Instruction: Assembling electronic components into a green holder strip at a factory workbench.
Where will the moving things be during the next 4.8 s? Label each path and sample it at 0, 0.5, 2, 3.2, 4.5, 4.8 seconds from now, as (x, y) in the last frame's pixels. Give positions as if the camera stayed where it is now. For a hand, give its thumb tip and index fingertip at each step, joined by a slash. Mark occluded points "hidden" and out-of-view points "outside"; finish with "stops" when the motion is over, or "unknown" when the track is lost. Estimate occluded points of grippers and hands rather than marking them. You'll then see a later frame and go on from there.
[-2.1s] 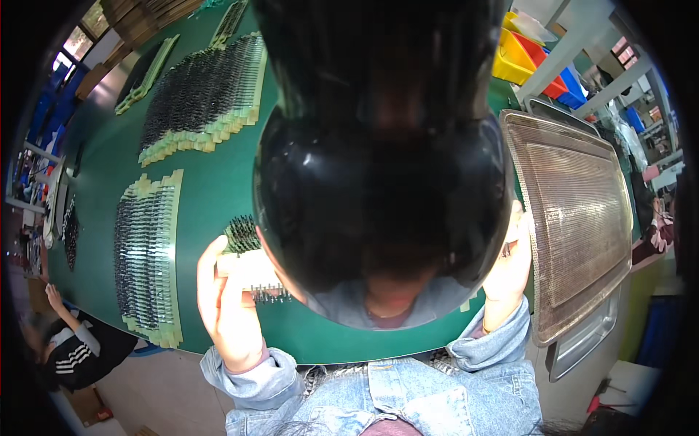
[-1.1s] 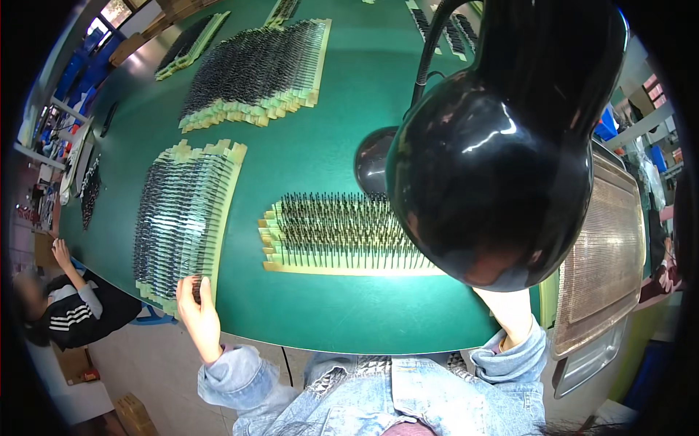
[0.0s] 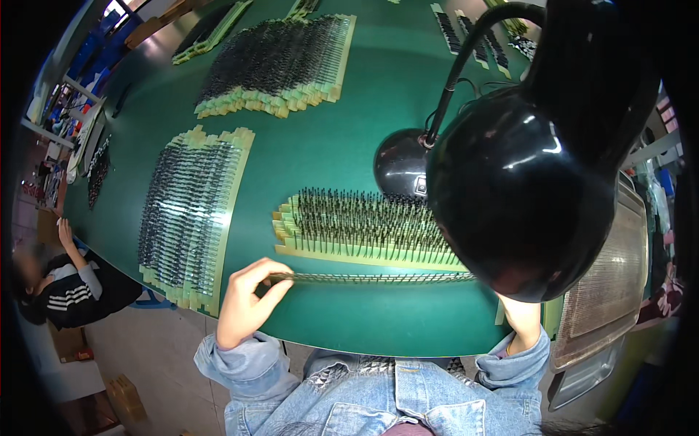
green holder strip with black components: (388, 278) (347, 266) (394, 257) (342, 238) (227, 210) (227, 210)
green holder strip with black components: (382, 252) (382, 252) (382, 252) (382, 252) (389, 269) (334, 265)
left hand: (285, 284)/(286, 275) (254, 258)/(256, 231) (338, 254)/(333, 224) (278, 316)/(280, 303) (292, 275)/(292, 262) (263, 263)/(265, 249)
right hand: (491, 286)/(500, 256) (504, 261)/(493, 263) (566, 248)/(557, 226) (551, 265)/(534, 233) (486, 272)/(495, 242) (500, 261)/(497, 255)

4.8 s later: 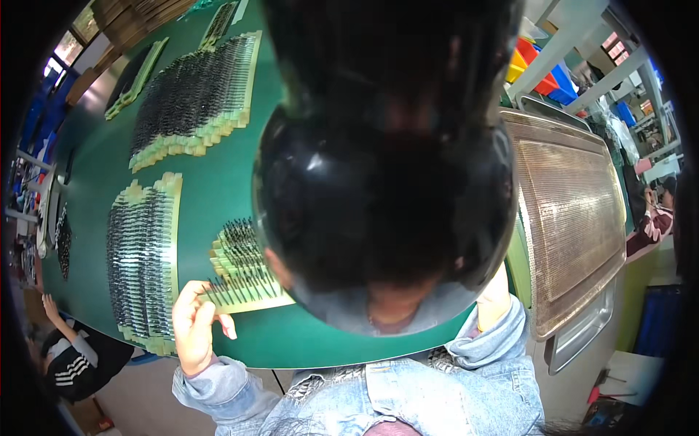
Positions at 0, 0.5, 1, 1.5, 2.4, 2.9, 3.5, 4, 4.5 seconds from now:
green holder strip with black components: (268, 291) (216, 282) (308, 290) (329, 273) (270, 293) (193, 255) (176, 258) stops
green holder strip with black components: (318, 265) (318, 265) (318, 265) (318, 265) (318, 265) (318, 265) (318, 265) (326, 282) (332, 282)
left hand: (211, 301)/(210, 287) (195, 284)/(201, 269) (220, 302)/(218, 287) (260, 293)/(246, 259) (310, 315)/(270, 285) (195, 341)/(185, 326) (214, 299)/(185, 272) (242, 303)/(237, 287) (259, 300)/(258, 282)
right hand: (448, 247)/(442, 241) (473, 262)/(459, 254) (475, 245)/(480, 216) (523, 214)/(509, 203) (514, 222)/(494, 215) (459, 253)/(461, 216) (431, 257)/(443, 223) (444, 245)/(446, 220) (494, 227)/(487, 204)

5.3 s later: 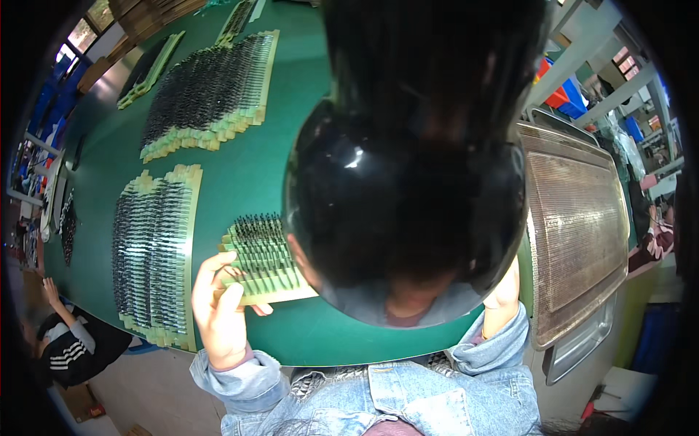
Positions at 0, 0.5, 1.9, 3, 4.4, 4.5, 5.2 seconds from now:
green holder strip with black components: (289, 286) (249, 280) (339, 272) (266, 265) (181, 246) (177, 241) (179, 246)
left hand: (235, 282)/(230, 255) (227, 280)/(230, 263) (278, 281)/(270, 249) (254, 271)/(240, 240) (185, 301)/(171, 291) (181, 297)/(162, 280) (248, 277)/(232, 238)
right hand: (493, 233)/(473, 221) (489, 248)/(470, 232) (530, 229)/(525, 213) (523, 229)/(501, 216) (490, 230)/(481, 221) (489, 236)/(480, 225) (428, 265)/(443, 231)

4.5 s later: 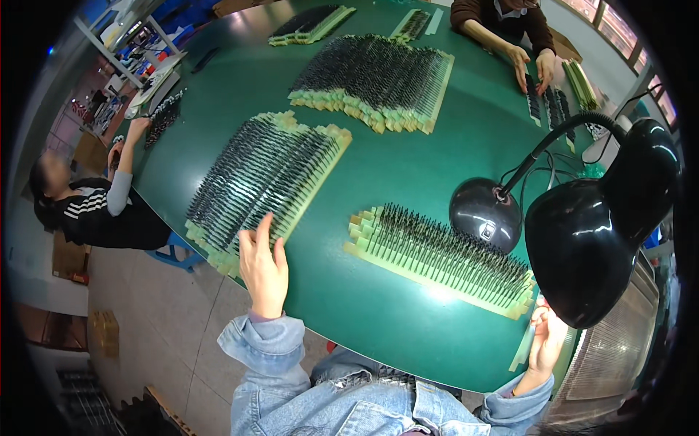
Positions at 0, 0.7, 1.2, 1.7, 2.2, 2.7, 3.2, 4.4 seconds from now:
green holder strip with black components: (435, 274) (435, 274) (429, 281) (438, 286) (434, 293) (424, 294) (404, 275) (445, 295)
left hand: (278, 241)/(269, 217) (363, 257)/(373, 218) (362, 262)/(369, 239) (365, 262)/(365, 245) (346, 274)/(353, 260) (333, 276)/(339, 264) (337, 243)/(347, 237) (391, 272)/(397, 272)
right hand: (555, 312)/(552, 302) (502, 316)/(523, 295) (511, 321)/(532, 301) (523, 314)/(536, 296) (508, 326)/(517, 309) (527, 317)/(531, 307) (548, 310)/(540, 299) (580, 315)/(570, 294)

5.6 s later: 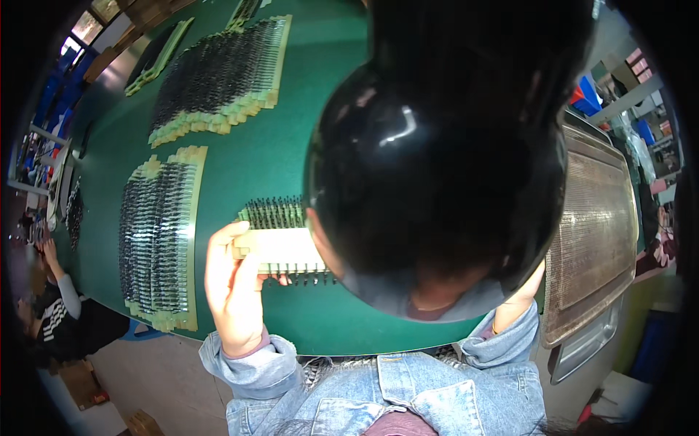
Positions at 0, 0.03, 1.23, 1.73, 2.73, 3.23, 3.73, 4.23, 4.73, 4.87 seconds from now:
green holder strip with black components: (300, 254) (297, 253) (290, 244) (189, 232) (199, 231) stops
green holder strip with black components: hidden hidden (345, 250) (345, 250) (333, 258) (314, 273) (298, 281) (317, 289) (350, 277) (347, 273)
left hand: (250, 253)/(240, 222) (249, 252)/(239, 221) (243, 332)/(246, 321) (191, 283)/(173, 273) (263, 271)/(251, 247) (255, 283)/(252, 277) (235, 287)/(236, 278) (232, 295)/(234, 284) (271, 295)/(276, 283) (280, 297)/(286, 279)
right hand: (543, 228)/(528, 211) (543, 228)/(527, 211) (518, 234)/(498, 211) (462, 247)/(483, 211) (448, 253)/(462, 213) (461, 258)/(464, 240) (495, 250)/(485, 254) (510, 246)/(490, 251) (523, 233)/(512, 224) (537, 224)/(525, 221)

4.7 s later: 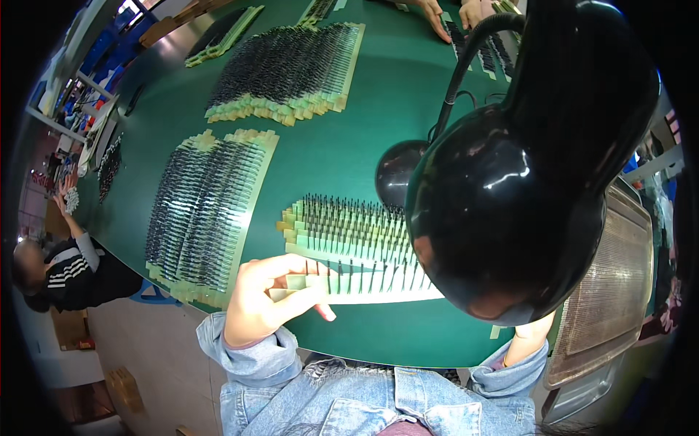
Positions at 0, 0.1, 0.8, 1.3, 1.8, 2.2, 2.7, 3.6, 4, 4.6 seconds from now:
green holder strip with black components: (393, 286) (392, 281) (397, 281) (345, 260) (378, 312) (381, 310) (388, 305) (237, 196) (213, 188) (219, 201)
left hand: (315, 288)/(321, 279) (324, 292)/(332, 276) (326, 284)/(333, 259) (312, 257)/(308, 219) (362, 315)/(363, 296) (362, 320)/(366, 307) (356, 321)/(356, 303) (226, 248)/(218, 235) (205, 232)/(187, 216) (303, 254)/(295, 212)
right hand: (549, 274)/(540, 263) (563, 267)/(552, 262) (565, 266)/(561, 253) (560, 264)/(551, 254) (550, 264)/(540, 260) (542, 260)/(526, 256) (513, 268)/(515, 260) (495, 277)/(530, 243) (494, 278)/(522, 248) (479, 282)/(497, 256)

